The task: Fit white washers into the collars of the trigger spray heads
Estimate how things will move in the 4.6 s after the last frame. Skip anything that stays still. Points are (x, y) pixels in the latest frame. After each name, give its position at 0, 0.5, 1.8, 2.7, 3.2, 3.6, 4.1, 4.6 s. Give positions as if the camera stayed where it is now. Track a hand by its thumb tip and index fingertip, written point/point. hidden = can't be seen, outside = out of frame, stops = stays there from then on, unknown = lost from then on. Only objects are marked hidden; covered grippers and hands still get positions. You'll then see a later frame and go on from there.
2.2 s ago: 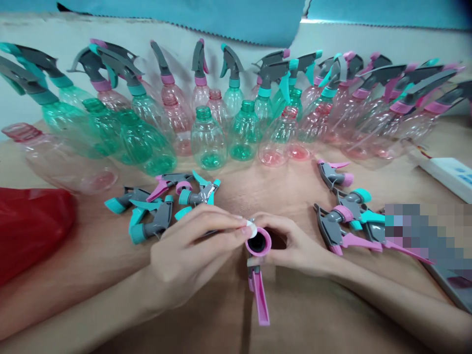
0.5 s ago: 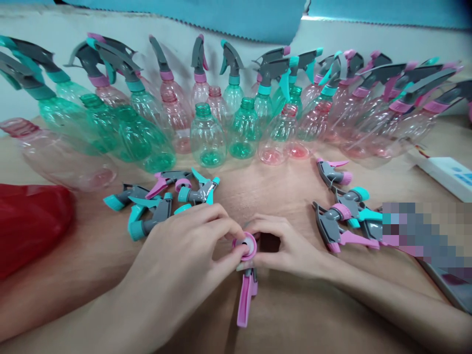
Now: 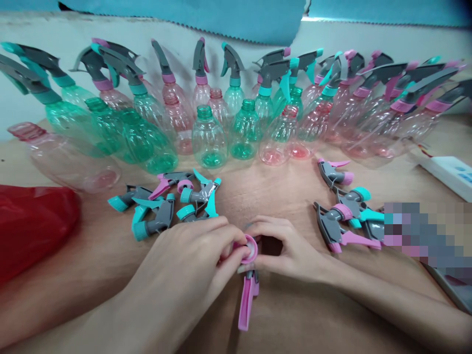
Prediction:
pink and grey spray head: (249, 273) (248, 279) (251, 276) (203, 233) (178, 211) (179, 217) stops
pink and grey spray head: (337, 228) (337, 228) (337, 228) (347, 229) (346, 224) (327, 241) (334, 276) (309, 284)
white washer: hidden hidden hidden hidden hidden (312, 236) (305, 261) hidden
right hand: (242, 271)/(238, 249) (241, 278)/(236, 253) (246, 268)/(239, 252) (347, 218)/(339, 205) (342, 212)/(341, 203) (305, 244)/(307, 236) (306, 277)/(288, 263) (280, 288)/(273, 265)

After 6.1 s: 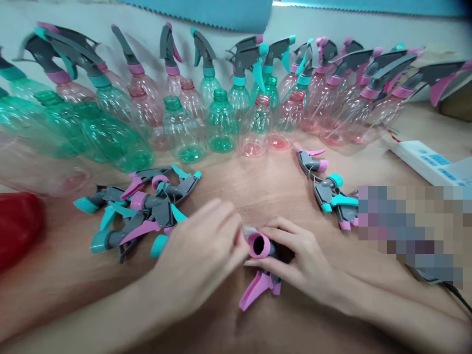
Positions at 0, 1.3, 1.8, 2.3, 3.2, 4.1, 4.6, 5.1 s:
pink and grey spray head: (263, 262) (267, 286) (268, 288) (270, 287) (268, 288) (240, 305) (188, 241) (152, 207)
white washer: (249, 233) (271, 268) (273, 270) (274, 272) hidden (237, 292) hidden hidden
left hand: (236, 228)/(232, 242) (261, 264)/(259, 282) unknown
right hand: (253, 265)/(252, 248) (256, 287)/(257, 265) (257, 291)/(257, 267) (258, 293)/(258, 266) (262, 288)/(260, 271) (231, 313)/(239, 287) (311, 201)/(311, 187) (312, 171)/(313, 166)

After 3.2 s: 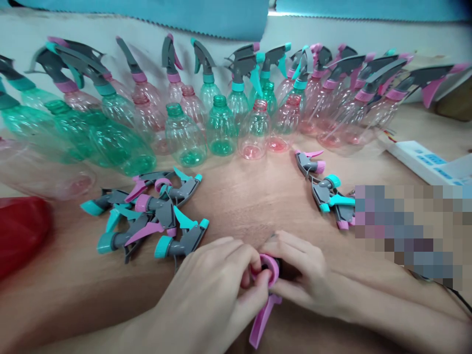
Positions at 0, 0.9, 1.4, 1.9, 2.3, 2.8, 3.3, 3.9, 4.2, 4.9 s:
pink and grey spray head: (268, 285) (242, 298) (192, 239) (156, 208) (171, 204) (216, 213) (191, 201) stops
pink and grey spray head: (309, 163) (309, 163) (309, 163) (309, 162) (311, 152) (252, 204) (252, 204) (243, 236) (261, 247) (258, 254)
teal and grey spray head: (184, 239) (184, 239) (184, 239) (184, 239) (184, 239) (183, 222) (155, 215) (162, 225) stops
white washer: hidden hidden hidden hidden hidden hidden (257, 196) (255, 223) (254, 236) hidden
left hand: (253, 270)/(248, 288) (235, 318)/(251, 294) (177, 223)/(184, 208) (140, 194)/(138, 187) (143, 204)/(148, 186) (221, 256)/(227, 226) (194, 232)/(201, 211) (248, 227)/(242, 209) (257, 230)/(260, 219) (253, 255)/(256, 235)
right hand: (262, 284)/(259, 269) (232, 309)/(240, 284) (307, 200)/(308, 188) (310, 172)/(311, 167) (309, 156)/(311, 144) (247, 212)/(260, 204) (240, 208)/(245, 190) (235, 238)/(225, 220) (252, 250)/(246, 230) (247, 271)/(242, 250)

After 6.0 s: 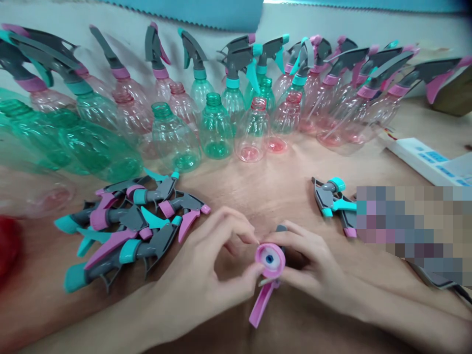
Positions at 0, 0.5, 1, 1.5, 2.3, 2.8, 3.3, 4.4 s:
pink and grey spray head: (268, 271) (271, 272) (267, 278) (269, 279) (268, 290) (276, 251) (267, 273) (269, 279)
white washer: (270, 259) (274, 261) (266, 266) (267, 266) (263, 265) (260, 265) (265, 259) (264, 266)
left hand: (256, 264)/(257, 252) (246, 268)/(274, 256) (247, 262)/(266, 266) (249, 268)/(263, 273) (250, 266)/(255, 298) (233, 258)/(253, 273) (252, 267)/(265, 262) (254, 262)/(258, 277)
right hand: (264, 277)/(259, 250) (265, 275)/(255, 252) (260, 286)/(252, 266) (261, 292)/(251, 271) (257, 310)/(249, 283) (263, 258)/(261, 246) (259, 286)/(256, 256) (259, 299)/(255, 266)

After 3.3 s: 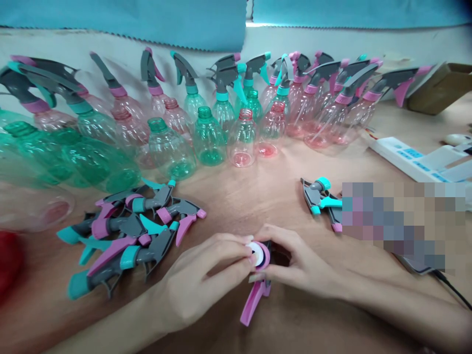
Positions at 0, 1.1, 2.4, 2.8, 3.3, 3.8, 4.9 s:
pink and grey spray head: (259, 269) (261, 275) (263, 278) (264, 276) (260, 269) (237, 318) (190, 295)
white washer: (254, 255) (254, 261) (261, 267) (260, 262) (259, 256) (236, 316) hidden
left hand: (243, 263)/(255, 257) (245, 258)/(249, 272) (254, 287)/(267, 291) (257, 284)/(271, 282) (247, 286)/(259, 274) (217, 344)/(240, 315) (152, 339)/(145, 299)
right hand: (252, 282)/(249, 254) (252, 293)/(249, 264) (259, 289)/(252, 263) (258, 288)/(253, 263) (254, 278)/(251, 258) (232, 328)/(224, 296) outside/(172, 275)

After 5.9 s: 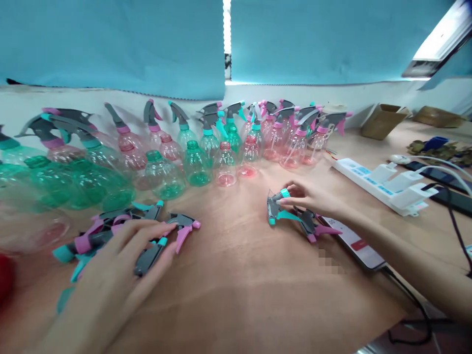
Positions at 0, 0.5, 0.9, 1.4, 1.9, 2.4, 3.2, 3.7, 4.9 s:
teal and grey spray head: (279, 206) (224, 253) (225, 264) (228, 260) (228, 262) (229, 267) (227, 273) (225, 269) (229, 275)
white washer: hidden hidden hidden (216, 252) (215, 255) (214, 259) (212, 263) (210, 258) (214, 266)
left hand: (176, 244)/(178, 233) (220, 243)/(218, 242) (214, 255)/(204, 255) (212, 270)/(216, 251) (203, 258)/(217, 254) (204, 259)/(212, 260) (197, 255)/(206, 263) (194, 263)/(209, 263) (212, 268)/(208, 268)
right hand: (278, 201)/(280, 196) (215, 264)/(210, 242) (214, 269)/(204, 246) (215, 268)/(208, 246) (214, 271)/(207, 249) (216, 280)/(206, 256) (214, 281)/(209, 257) (214, 280)/(212, 254) (214, 289)/(214, 262)

